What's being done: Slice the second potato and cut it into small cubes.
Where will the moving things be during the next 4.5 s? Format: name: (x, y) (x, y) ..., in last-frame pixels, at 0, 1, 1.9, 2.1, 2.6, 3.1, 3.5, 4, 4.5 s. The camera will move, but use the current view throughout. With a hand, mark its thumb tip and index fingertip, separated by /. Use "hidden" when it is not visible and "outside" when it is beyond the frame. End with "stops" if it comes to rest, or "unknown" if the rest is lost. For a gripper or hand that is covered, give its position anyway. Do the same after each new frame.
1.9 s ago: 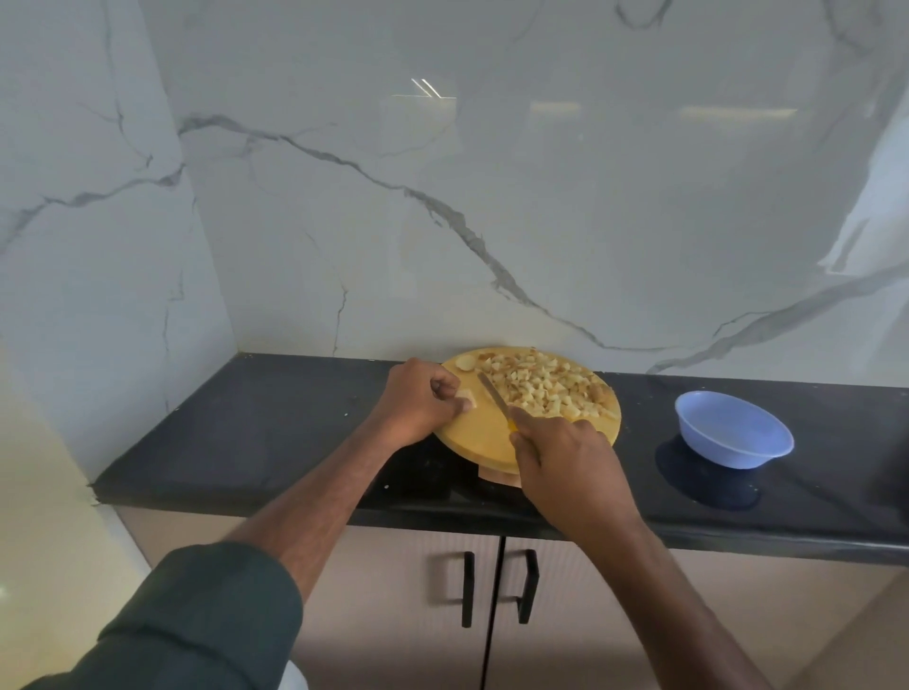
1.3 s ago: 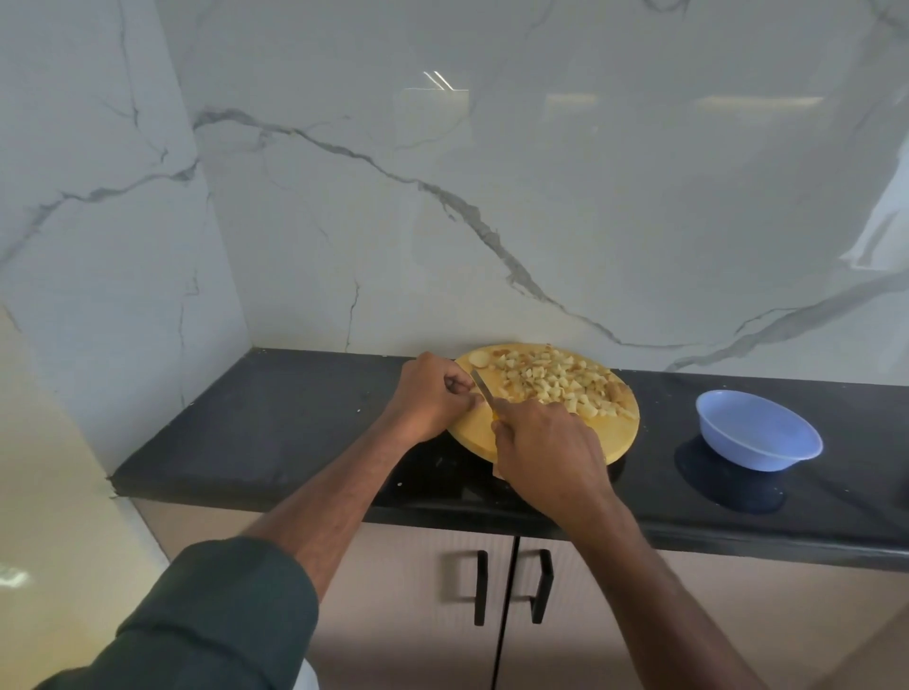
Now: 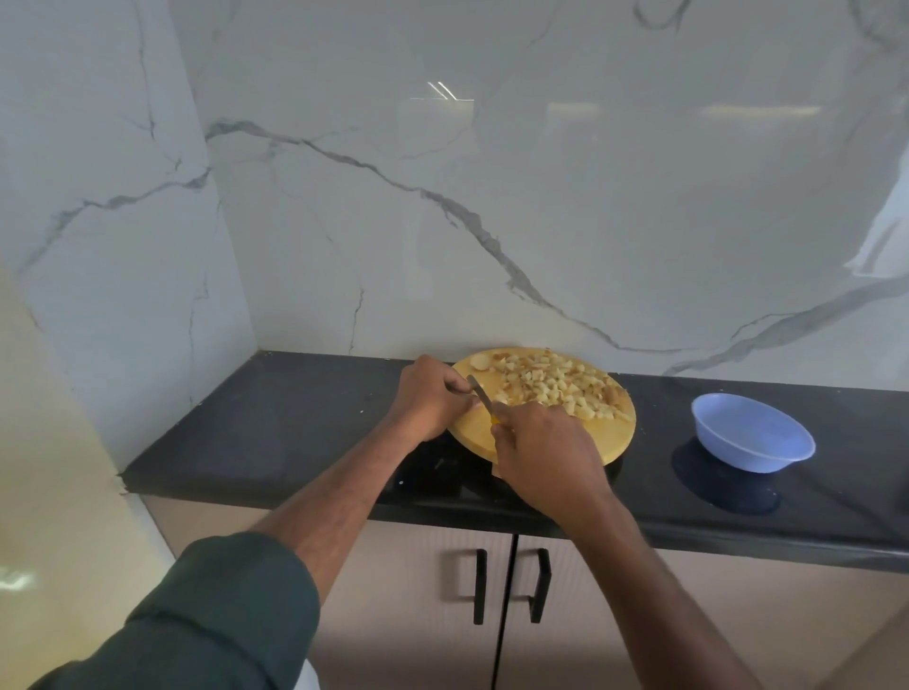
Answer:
yellow-handled knife: (489, 407) (529, 438) (519, 400) (526, 397) (517, 394) (506, 407) (511, 410) (508, 406) (501, 414)
potato slice: (479, 363) (479, 363) (480, 358) (479, 359) (473, 389) (478, 398) (483, 396) (480, 399) (474, 392)
left hand: (477, 401)/(476, 396) (484, 388)/(484, 382) (486, 361)/(484, 350) (479, 366)/(481, 353) (470, 395)/(480, 387) (485, 396)/(482, 389) (488, 394)/(491, 392) (484, 400)/(487, 391) (485, 399)/(487, 377)
right hand: (496, 415)/(484, 392) (540, 442)/(524, 411) (529, 413)/(521, 400) (536, 408)/(528, 396) (523, 407)/(515, 378) (512, 415)/(503, 387) (514, 420)/(506, 399) (517, 420)/(505, 396) (509, 424)/(498, 398)

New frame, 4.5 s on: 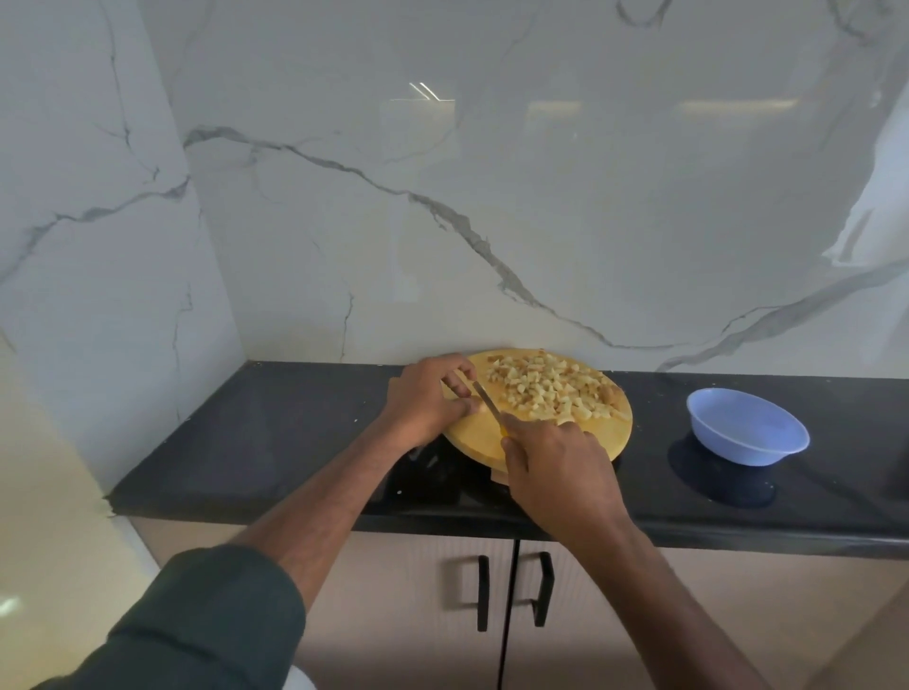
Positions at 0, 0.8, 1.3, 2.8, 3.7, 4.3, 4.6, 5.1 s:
yellow-handled knife: (498, 418) (526, 414) (498, 415) (490, 412) (486, 415) (512, 446) (503, 419) (487, 419)
left hand: (481, 403)/(482, 381) (482, 410)/(487, 382) (474, 406)/(473, 393) (474, 406)/(467, 370) (469, 408)/(466, 382) (470, 405)/(480, 396) (469, 407)/(466, 378) (462, 408)/(455, 382)
right hand: (507, 429)/(494, 402) (538, 435)/(527, 398) (507, 425)/(494, 402) (496, 424)/(486, 399) (491, 423)/(481, 406) (527, 459)/(509, 430) (512, 431)/(500, 402) (492, 430)/(484, 400)

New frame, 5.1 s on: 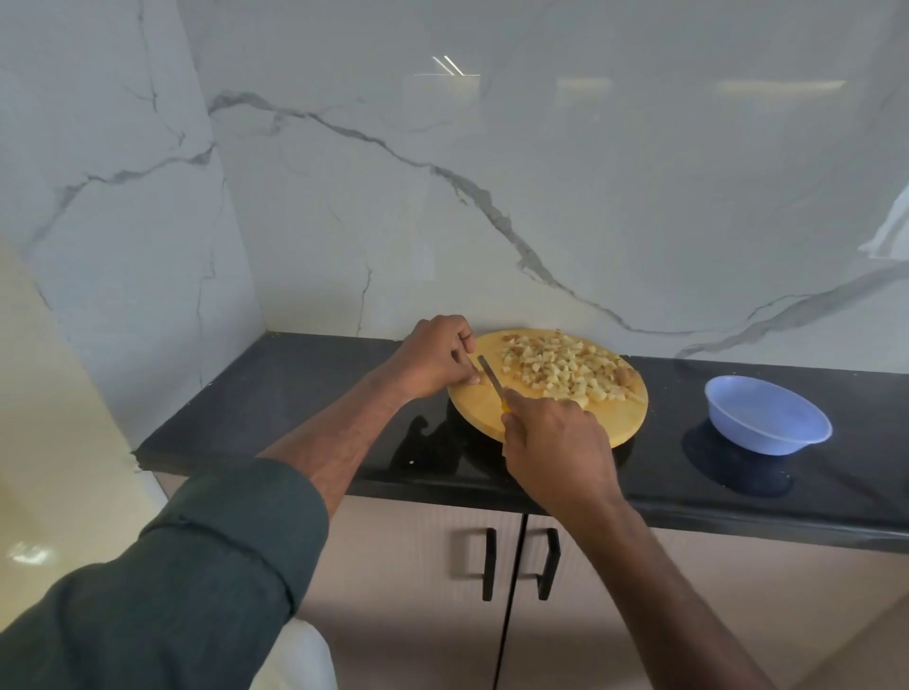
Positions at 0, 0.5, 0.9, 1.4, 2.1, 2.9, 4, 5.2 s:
yellow-handled knife: (501, 394) (498, 394) (503, 410) (505, 387) (494, 391) (539, 418) (523, 402) (524, 396)
left hand: (476, 383)/(470, 358) (478, 384)/(471, 360) (477, 379)/(495, 369) (481, 382)/(469, 362) (478, 382)/(469, 357) (470, 368)/(495, 366) (481, 384)/(486, 361) (481, 363)/(484, 358)
right hand: (506, 404)/(499, 376) (503, 404)/(497, 389) (510, 421)/(501, 410) (511, 400)/(502, 371) (502, 401)/(494, 390) (552, 429)/(537, 396) (530, 411)/(520, 390) (534, 404)/(522, 380)

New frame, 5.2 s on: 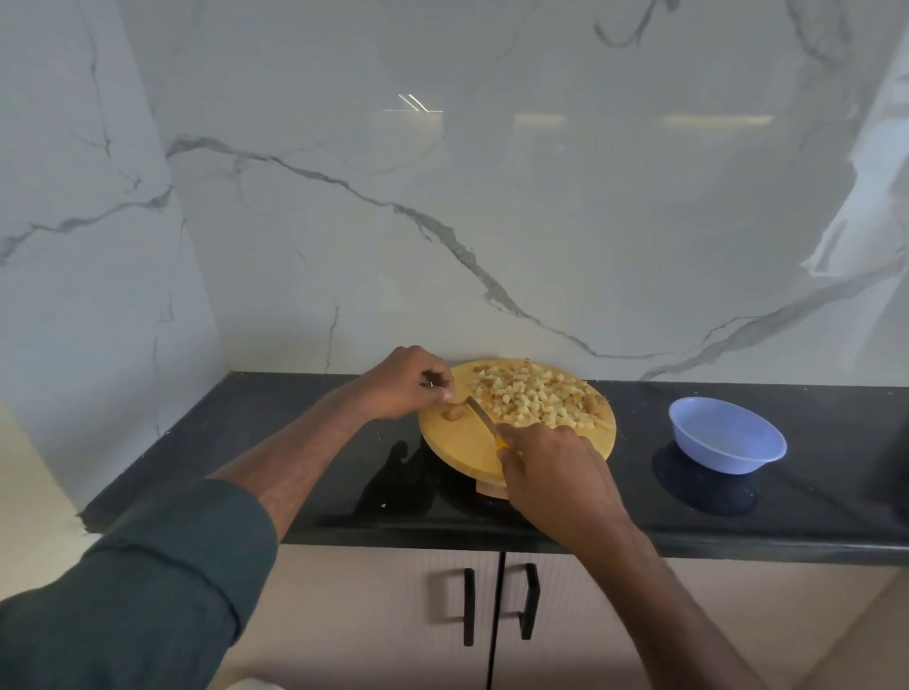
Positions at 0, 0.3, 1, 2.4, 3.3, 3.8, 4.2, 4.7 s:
yellow-handled knife: (494, 431) (490, 429) (477, 419) (479, 430) (472, 429) (467, 425) (477, 445) (501, 454)
left hand: (452, 397)/(454, 391) (456, 416)/(459, 396) (462, 413)/(459, 404) (457, 413)/(452, 398) (458, 413)/(454, 404) (456, 412)/(455, 405) (458, 408)/(455, 402) (471, 402)/(468, 398)
right hand: (504, 439)/(492, 415) (497, 434)/(489, 415) (479, 426)/(473, 409) (485, 438)/(477, 419) (478, 436)/(472, 423) (470, 441)/(467, 433) (479, 451)/(473, 437) (514, 459)/(501, 427)

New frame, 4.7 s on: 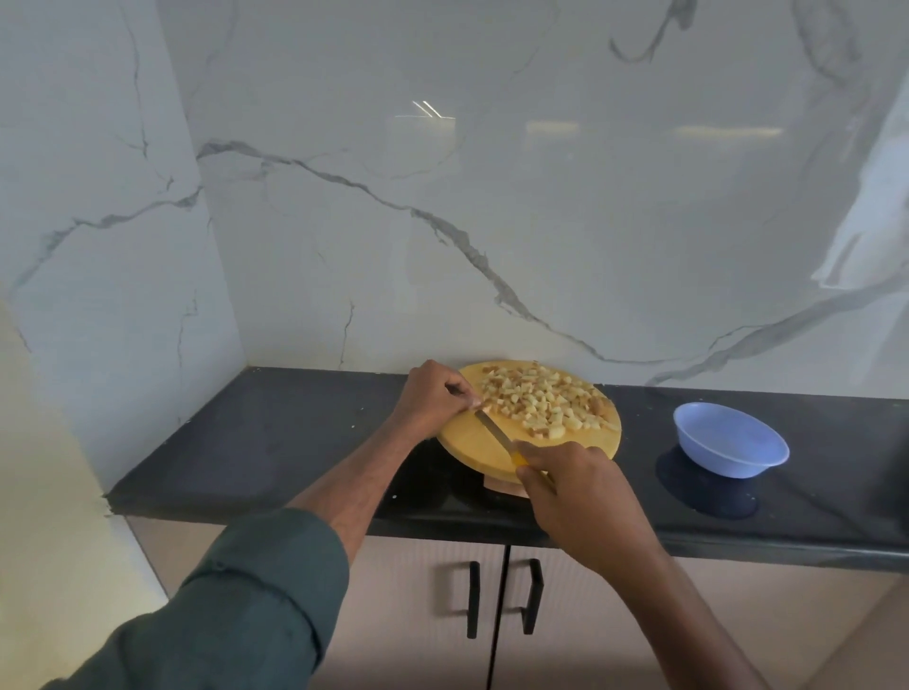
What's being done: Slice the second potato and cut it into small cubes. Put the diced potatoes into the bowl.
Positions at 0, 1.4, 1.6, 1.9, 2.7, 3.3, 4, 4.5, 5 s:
yellow-handled knife: (510, 448) (473, 416) (385, 427) (352, 453) (366, 459) stops
round wooden cutting board: (527, 421) (527, 421) (527, 421) (527, 421) (527, 421) (519, 421) (469, 414) (470, 387) (472, 374)
light blue plastic bowl: (730, 440) (730, 440) (730, 440) (730, 440) (730, 440) (733, 440) (623, 452) (578, 457) (578, 457)
pile of diced potatoes: (544, 398) (544, 398) (544, 398) (544, 398) (544, 398) (544, 399) (497, 392) (499, 369) (498, 355)
left hand: (480, 401)/(477, 397) (422, 380)/(434, 370) (347, 394)/(362, 391) (309, 408)/(323, 395) (424, 388)/(403, 401) (453, 399)/(430, 409) (390, 384)/(385, 399) (393, 345)/(388, 360) (406, 324)/(402, 342)
right hand: (522, 454)/(510, 424) (485, 443)/(478, 412) (411, 468)/(400, 433) (363, 458)/(368, 458) (663, 389)/(657, 374) (739, 442)/(740, 409) (649, 467)/(654, 416) (627, 384)/(608, 364) (532, 366)/(529, 352)

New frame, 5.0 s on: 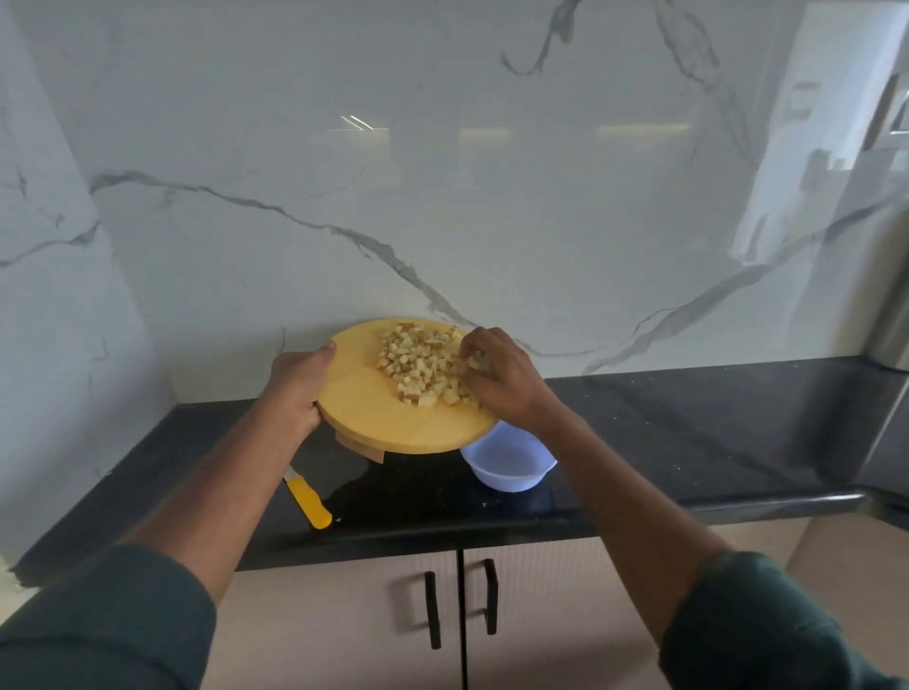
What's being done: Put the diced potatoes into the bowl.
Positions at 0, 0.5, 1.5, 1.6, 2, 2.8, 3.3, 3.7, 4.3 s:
right hand: (465, 371)/(461, 357) (462, 396)/(458, 381) (511, 434)/(502, 434) (515, 430)/(505, 427) (494, 361)/(473, 357) (450, 341)/(443, 344) (436, 408)/(446, 348) (437, 410)/(455, 355) (453, 403)/(457, 375)

